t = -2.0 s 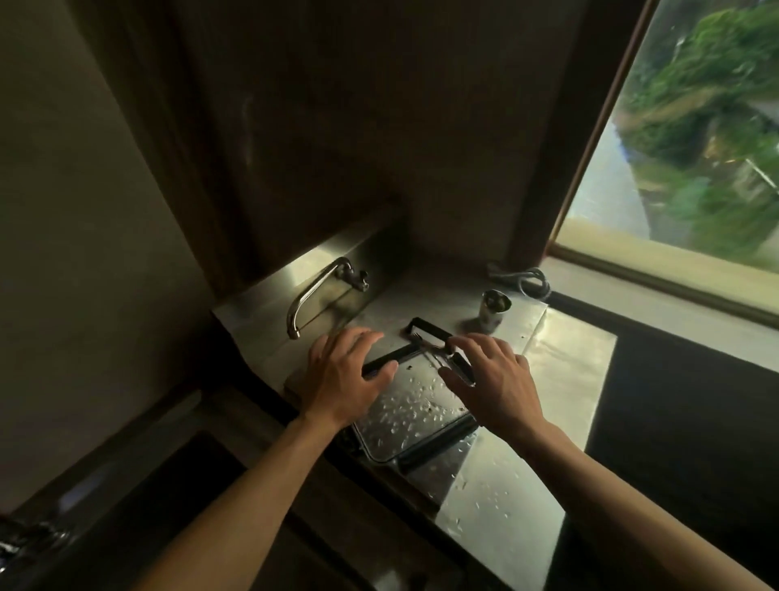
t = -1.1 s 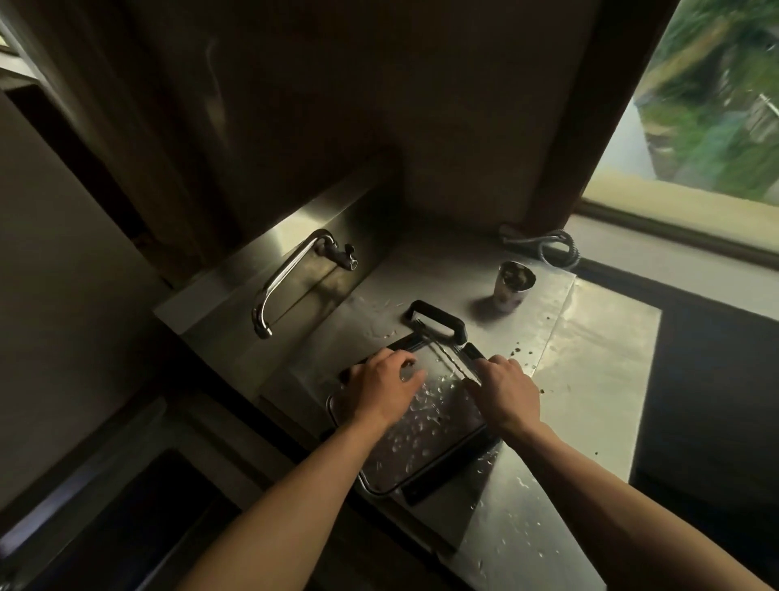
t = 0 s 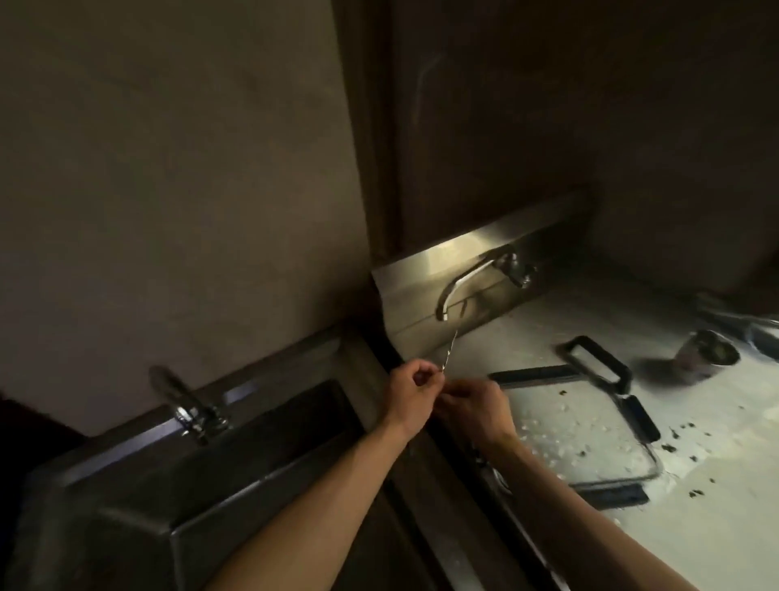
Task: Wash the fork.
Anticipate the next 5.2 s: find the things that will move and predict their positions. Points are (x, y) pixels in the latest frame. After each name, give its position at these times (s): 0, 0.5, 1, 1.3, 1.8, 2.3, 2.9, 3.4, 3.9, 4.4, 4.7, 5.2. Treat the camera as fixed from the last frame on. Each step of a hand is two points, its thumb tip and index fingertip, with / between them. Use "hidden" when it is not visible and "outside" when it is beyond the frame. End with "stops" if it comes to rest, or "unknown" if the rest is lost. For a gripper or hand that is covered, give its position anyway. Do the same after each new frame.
long twisted metal fork-spoon: (444, 366) (237, 460) (228, 499) (233, 489) (221, 482) (216, 481) (226, 464) (221, 471) (217, 471) (222, 466) (231, 457) (217, 480)
left hand: (443, 375)/(443, 372) (231, 478)/(231, 481) (224, 516)/(226, 513) (226, 509)/(231, 507) (214, 502)/(220, 501) (210, 498)/(215, 496) (222, 482)/(227, 480) (225, 487)/(214, 489) (220, 489)/(210, 491) (221, 484)/(212, 485) (233, 472)/(225, 473) (214, 501)/(206, 503)
right hand: (432, 394)/(433, 394) (242, 458)/(240, 455) (232, 482)/(238, 479) (238, 462)/(240, 462) (226, 455)/(230, 458) (221, 455)/(225, 457) (229, 443)/(233, 449) (227, 442)/(223, 453) (221, 446)/(219, 453) (219, 457)/(219, 457) (228, 447)/(231, 448) (230, 438)/(225, 448)

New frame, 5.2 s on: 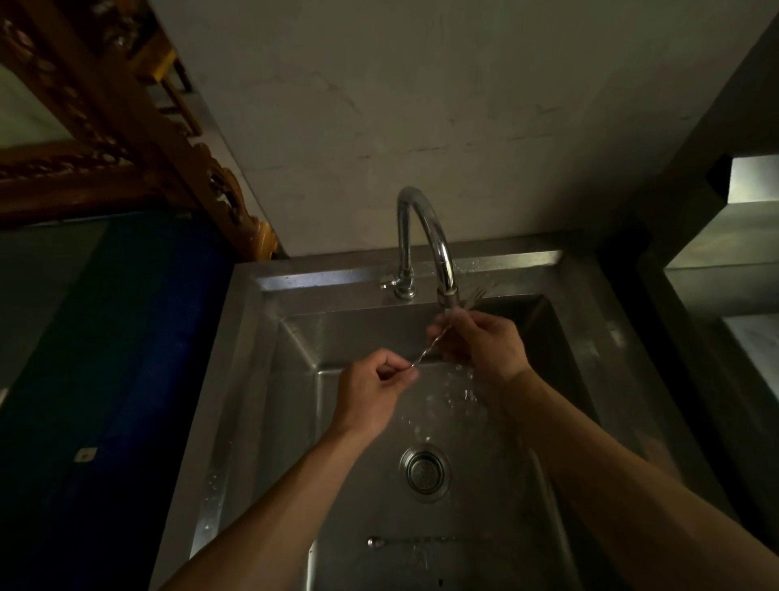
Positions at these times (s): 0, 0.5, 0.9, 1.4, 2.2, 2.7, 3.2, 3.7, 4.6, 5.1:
long twisted metal fork-spoon: (426, 351) (400, 367) (403, 373) (405, 371) (426, 344) (436, 326) (432, 329) (421, 350) (407, 369) (414, 368)
left hand: (416, 372)/(412, 371) (387, 386)/(383, 387) (392, 390)/(387, 393) (393, 388)/(393, 398) (415, 357)/(414, 367) (430, 342)/(432, 351) (431, 335)/(436, 343) (408, 367)/(409, 373) (391, 394)/(392, 400) (396, 390)/(395, 398)
right hand: (453, 312)/(440, 321) (434, 323)/(422, 329) (441, 321)/(429, 333) (437, 321)/(429, 333) (441, 313)/(429, 326) (436, 320)/(430, 318) (440, 309)/(431, 316) (455, 305)/(446, 304) (437, 315)/(429, 315) (444, 307)/(429, 317)

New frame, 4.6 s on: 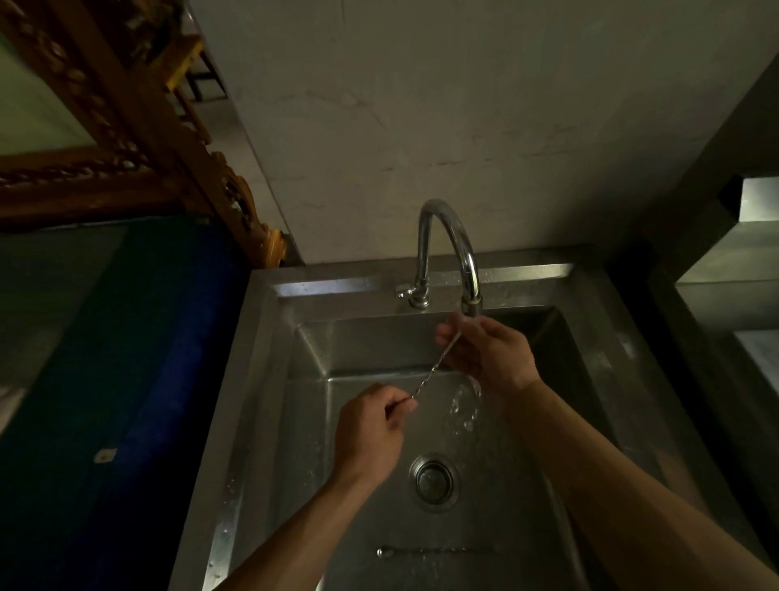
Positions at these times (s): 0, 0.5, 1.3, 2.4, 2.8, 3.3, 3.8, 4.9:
long twisted metal fork-spoon: (428, 375) (435, 374) (436, 370) (458, 360) (441, 362) (445, 372) (441, 374) (436, 381)
left hand: (412, 400)/(413, 406) (417, 396)/(416, 404) (427, 353)/(444, 334) (448, 381)/(455, 392) (429, 385)/(434, 397) (432, 393)/(436, 408) (431, 395)/(435, 408) (432, 404)/(426, 407)
right hand: (458, 323)/(450, 323) (465, 316)/(450, 325) (437, 396)/(434, 389) (475, 324)/(464, 334) (466, 322)/(457, 324) (468, 325)/(459, 332) (463, 326)/(450, 331) (463, 324)/(447, 328)

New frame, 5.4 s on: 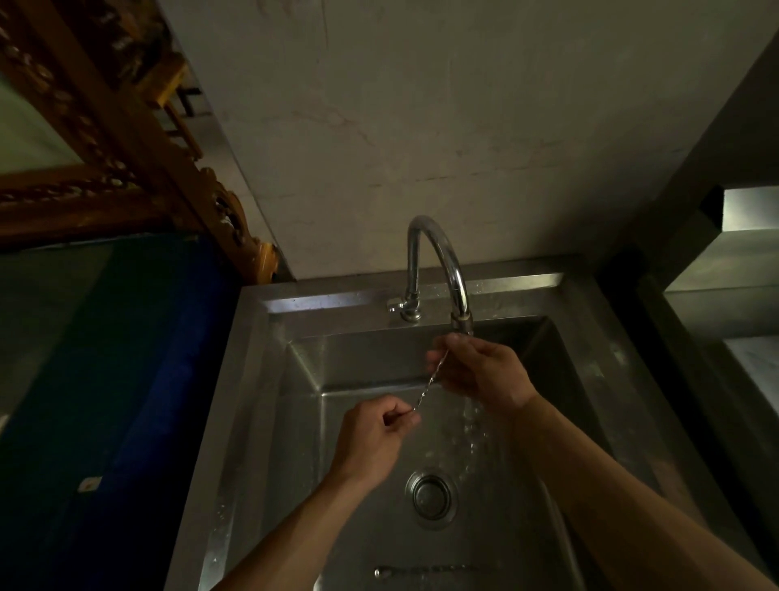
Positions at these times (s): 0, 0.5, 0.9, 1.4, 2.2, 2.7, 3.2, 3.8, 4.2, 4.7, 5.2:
long twisted metal fork-spoon: (422, 397) (429, 400) (425, 411) (418, 410) (427, 412) (425, 411) (423, 412) (440, 408) (430, 403) (443, 365) (500, 317)
left hand: (418, 413)/(415, 423) (424, 415)/(427, 427) (417, 434)/(419, 448) (418, 440)/(411, 444) (420, 447)/(412, 451) (420, 437)/(412, 447) (420, 428)/(423, 447) (425, 430)/(435, 450) (422, 424)/(431, 443) (434, 381)/(440, 398) (458, 365)/(467, 368)
right hand: (451, 340)/(437, 341) (459, 335)/(444, 347) (457, 339)/(440, 351) (449, 348)/(435, 350) (461, 335)/(447, 344) (458, 330)/(441, 339) (450, 338)/(436, 345) (466, 332)/(452, 337) (447, 336)/(437, 333) (446, 344)/(437, 332) (517, 292)/(504, 285)

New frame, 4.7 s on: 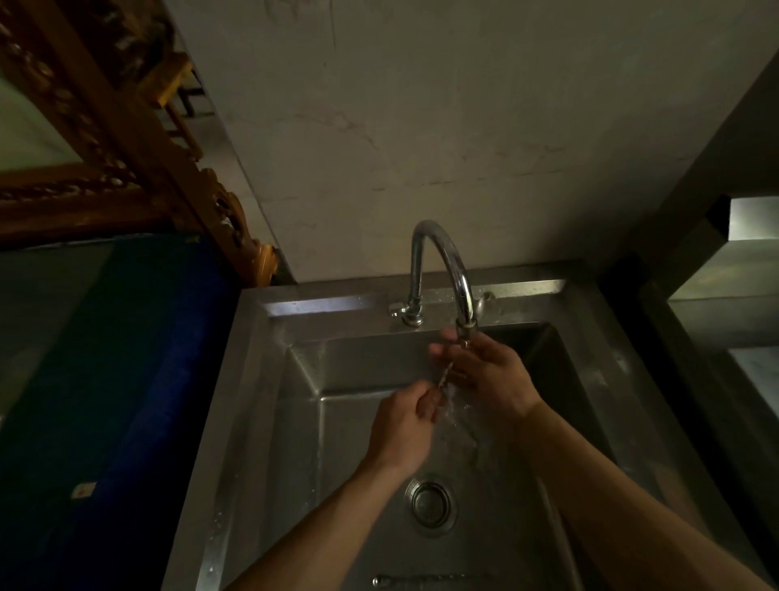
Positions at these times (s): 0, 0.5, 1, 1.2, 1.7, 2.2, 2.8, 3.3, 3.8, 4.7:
long twisted metal fork-spoon: (447, 372) (505, 324) (551, 302) (551, 304) (404, 387) (384, 414) (403, 403) (496, 335) (543, 300) (495, 329)
left hand: (438, 388)/(443, 405) (462, 372)/(471, 376) (470, 351)/(474, 356) (464, 353)/(467, 360) (367, 407)/(372, 419) (333, 446)/(334, 458) (370, 431)/(373, 443) (454, 372)/(458, 371) (466, 350)/(465, 362) (397, 326)/(397, 307)
right hand: (451, 350)/(441, 339) (523, 299)/(509, 292) (567, 283)/(553, 272) (556, 291)/(544, 281) (445, 351)/(438, 348) (457, 352)/(447, 351) (460, 345)/(450, 345) (475, 346)/(473, 340) (517, 307)/(513, 303) (453, 350)/(452, 349)

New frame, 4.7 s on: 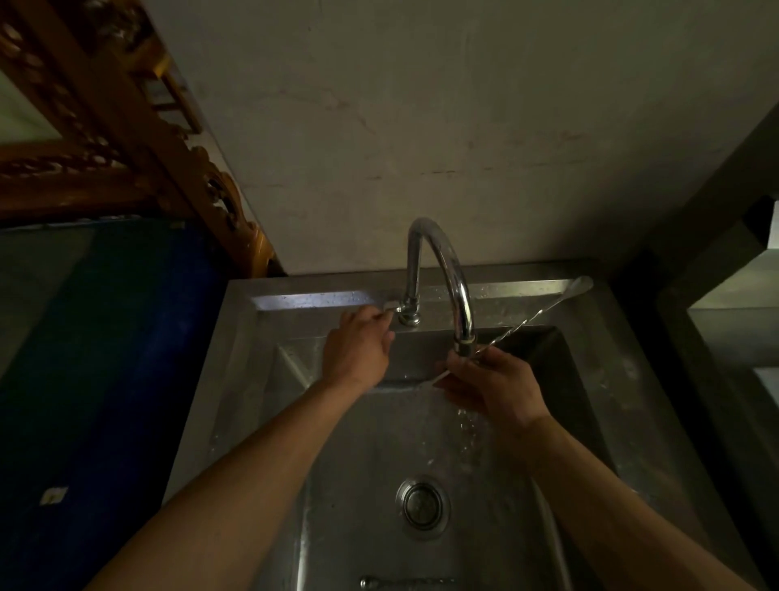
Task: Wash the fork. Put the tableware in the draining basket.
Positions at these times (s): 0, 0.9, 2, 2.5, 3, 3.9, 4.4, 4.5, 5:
long twisted metal fork-spoon: (497, 340) (503, 356) hidden hidden hidden outside outside outside outside
left hand: (390, 329)/(391, 308) (406, 350)/(408, 328) unknown

